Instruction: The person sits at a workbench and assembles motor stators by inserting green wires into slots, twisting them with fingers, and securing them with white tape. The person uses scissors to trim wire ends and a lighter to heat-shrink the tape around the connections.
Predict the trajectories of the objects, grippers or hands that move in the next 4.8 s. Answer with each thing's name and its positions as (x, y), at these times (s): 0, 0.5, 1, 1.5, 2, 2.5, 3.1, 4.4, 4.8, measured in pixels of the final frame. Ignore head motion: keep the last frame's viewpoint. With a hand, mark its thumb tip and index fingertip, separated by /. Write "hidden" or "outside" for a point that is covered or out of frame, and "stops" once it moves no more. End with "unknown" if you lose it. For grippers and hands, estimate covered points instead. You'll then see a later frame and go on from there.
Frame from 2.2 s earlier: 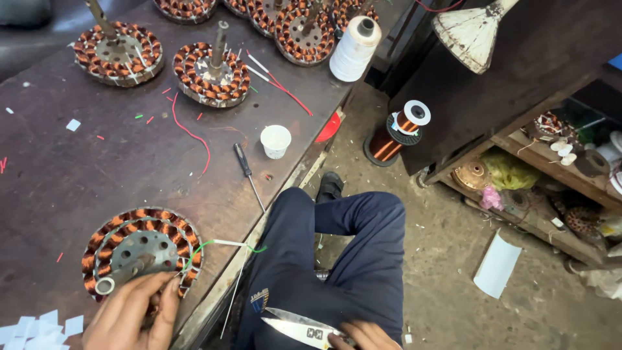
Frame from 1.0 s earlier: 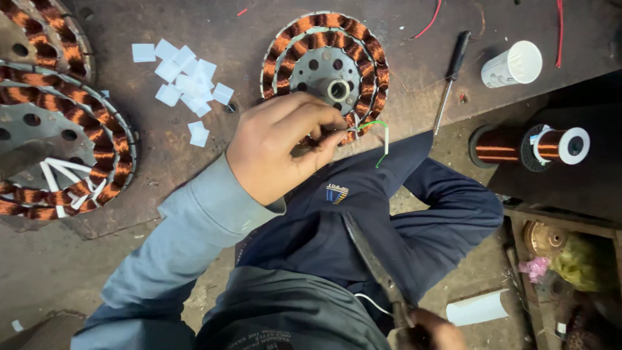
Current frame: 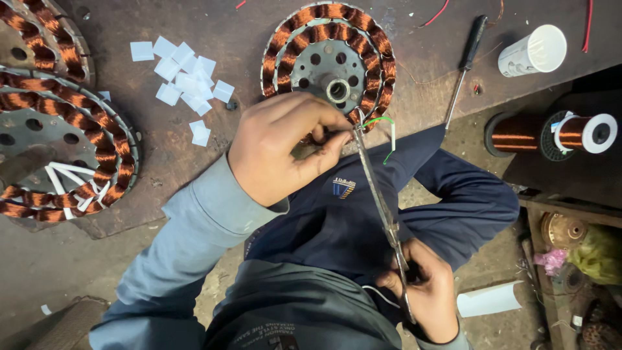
large steel scissors: (391, 230) (384, 245) (359, 283) stops
green lead wire: (389, 120) (390, 122) (383, 124) (390, 126) (408, 129) (404, 106) (443, 89) (402, 146) (411, 148)
white insulating sleeve: (394, 136) (394, 139) (388, 143) (401, 132) (428, 135) (439, 115) hidden (381, 141) (387, 140)
left hand: (344, 139)/(335, 125) (342, 135)/(340, 121) (344, 132)/(342, 121) (348, 141)/(341, 129) (347, 143)/(361, 122) (358, 135)/(373, 110) (385, 140)/(396, 116) (354, 137)/(351, 122) (350, 135)/(346, 118)
right hand: (373, 278)/(399, 269) (374, 290)/(404, 280) (401, 288)/(405, 260) (394, 140)/(403, 130) (429, 146)/(433, 133) (433, 123)/(437, 112) (454, 61)/(459, 58) (386, 143)/(385, 133) (393, 147)/(395, 138)

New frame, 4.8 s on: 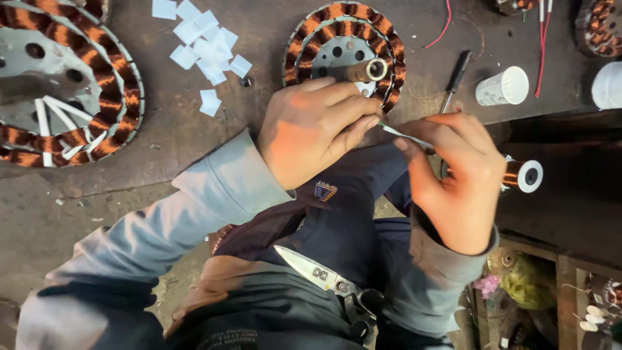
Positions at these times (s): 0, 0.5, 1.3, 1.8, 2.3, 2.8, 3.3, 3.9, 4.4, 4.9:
green lead wire: (428, 146) (441, 150) (440, 153) (448, 156) (425, 143) (435, 151) (425, 160) (421, 174) (502, 186) (425, 125)
white insulating sleeve: (404, 136) (418, 139) (410, 137) (413, 136) (397, 130) (402, 130) (391, 132) (386, 136) (411, 130) (403, 139)
left hand: (373, 125)/(372, 109) (376, 121)/(375, 108) (373, 120)/(378, 108) (378, 134)/(381, 106) (378, 129)/(380, 116) (373, 131)/(380, 114) (362, 134)/(368, 112) (363, 129)/(370, 112) (375, 126)/(382, 112) (377, 123)/(389, 107)
right hand: (408, 144)/(414, 135) (404, 140)/(419, 133) (403, 142)/(417, 135) (415, 143)/(426, 140) (415, 137)/(421, 146) (417, 145)/(428, 142) (415, 150)/(419, 145) (453, 216)/(438, 198) (489, 167)/(493, 146) (434, 137)/(442, 146)

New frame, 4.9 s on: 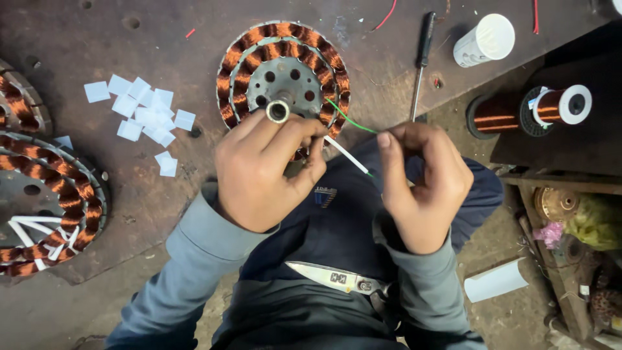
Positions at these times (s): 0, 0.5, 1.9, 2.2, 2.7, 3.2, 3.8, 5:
copper-wound motor stator: (283, 84) (283, 84) (283, 84) (283, 84) (283, 84) (298, 105) (294, 99) (294, 94)
green lead wire: (367, 129) (372, 151) (334, 166) (340, 154) (308, 206) (319, 168) (323, 143) (337, 130)
white insulating sleeve: (346, 155) (350, 152) (360, 275) (362, 271) outside (325, 314) (307, 315) hidden
left hand: (317, 144)/(317, 129) (319, 143)/(319, 128) (311, 149)/(307, 137) (304, 137)/(295, 130) (304, 186)/(305, 177) (282, 217)/(293, 191) (294, 220)/(284, 203) (286, 184)/(278, 178)
right hand: (386, 135)/(397, 143) (392, 165)/(399, 160) (345, 177)/(351, 166) (345, 165)/(345, 143) (318, 172)/(319, 157) (322, 161)/(319, 154) (333, 138)/(335, 136) (365, 119)/(357, 114)

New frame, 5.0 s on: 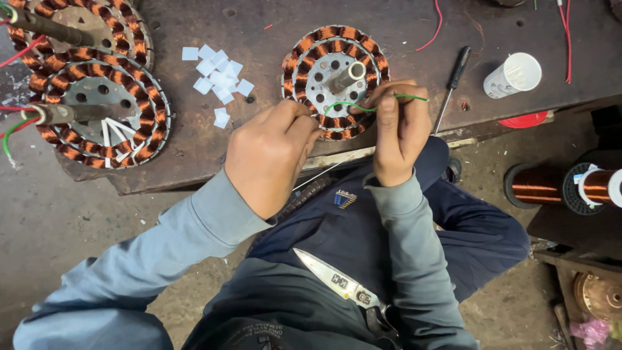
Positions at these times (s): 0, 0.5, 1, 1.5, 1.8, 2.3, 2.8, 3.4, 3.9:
copper-wound motor stator: (335, 82) (336, 83) (333, 81) (328, 83) (327, 107) (325, 97) (329, 94) (325, 98) (318, 93)
green lead wire: (364, 108) (341, 114) (329, 105) (328, 94) (325, 103) (331, 90) (367, 80) (316, 49) (316, 49)
white insulating sleeve: hidden (301, 101) (295, 94) (287, 107) (289, 141) (298, 118) (311, 112) (343, 106) (343, 106)
left hand: (316, 139)/(311, 130) (298, 113)/(291, 103) (292, 101)/(282, 98) (267, 120)/(281, 103) (258, 149)/(283, 129) (282, 134)/(283, 115) (284, 125)/(280, 111) (307, 160)/(311, 136) (326, 162)/(324, 136)
right hand: (389, 98)/(383, 97) (358, 116)/(361, 116) (336, 125)/(342, 124) (385, 76)/(385, 70) (371, 70)/(375, 64) (387, 54)/(381, 60) (409, 57)/(400, 69) (416, 52)/(398, 38) (370, 51)/(372, 51)

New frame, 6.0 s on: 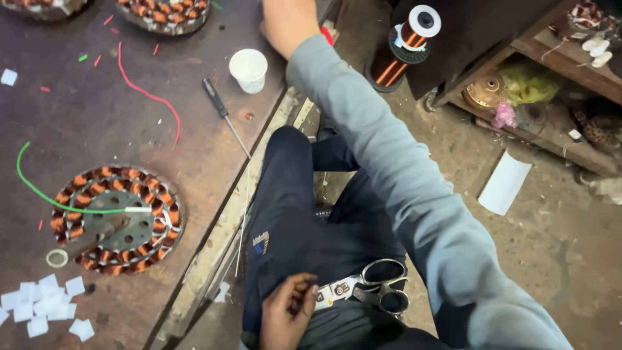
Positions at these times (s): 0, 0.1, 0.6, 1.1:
red wire with white sleeve: hidden hidden outside (355, 246)
left hand: (316, 287)/(313, 276) (322, 286)/(319, 275) (333, 284)/(331, 273) (387, 288)/(347, 251)
right hand: (268, 20)/(268, 5) (269, 21)/(268, 1) outside (368, 180)/(373, 181)

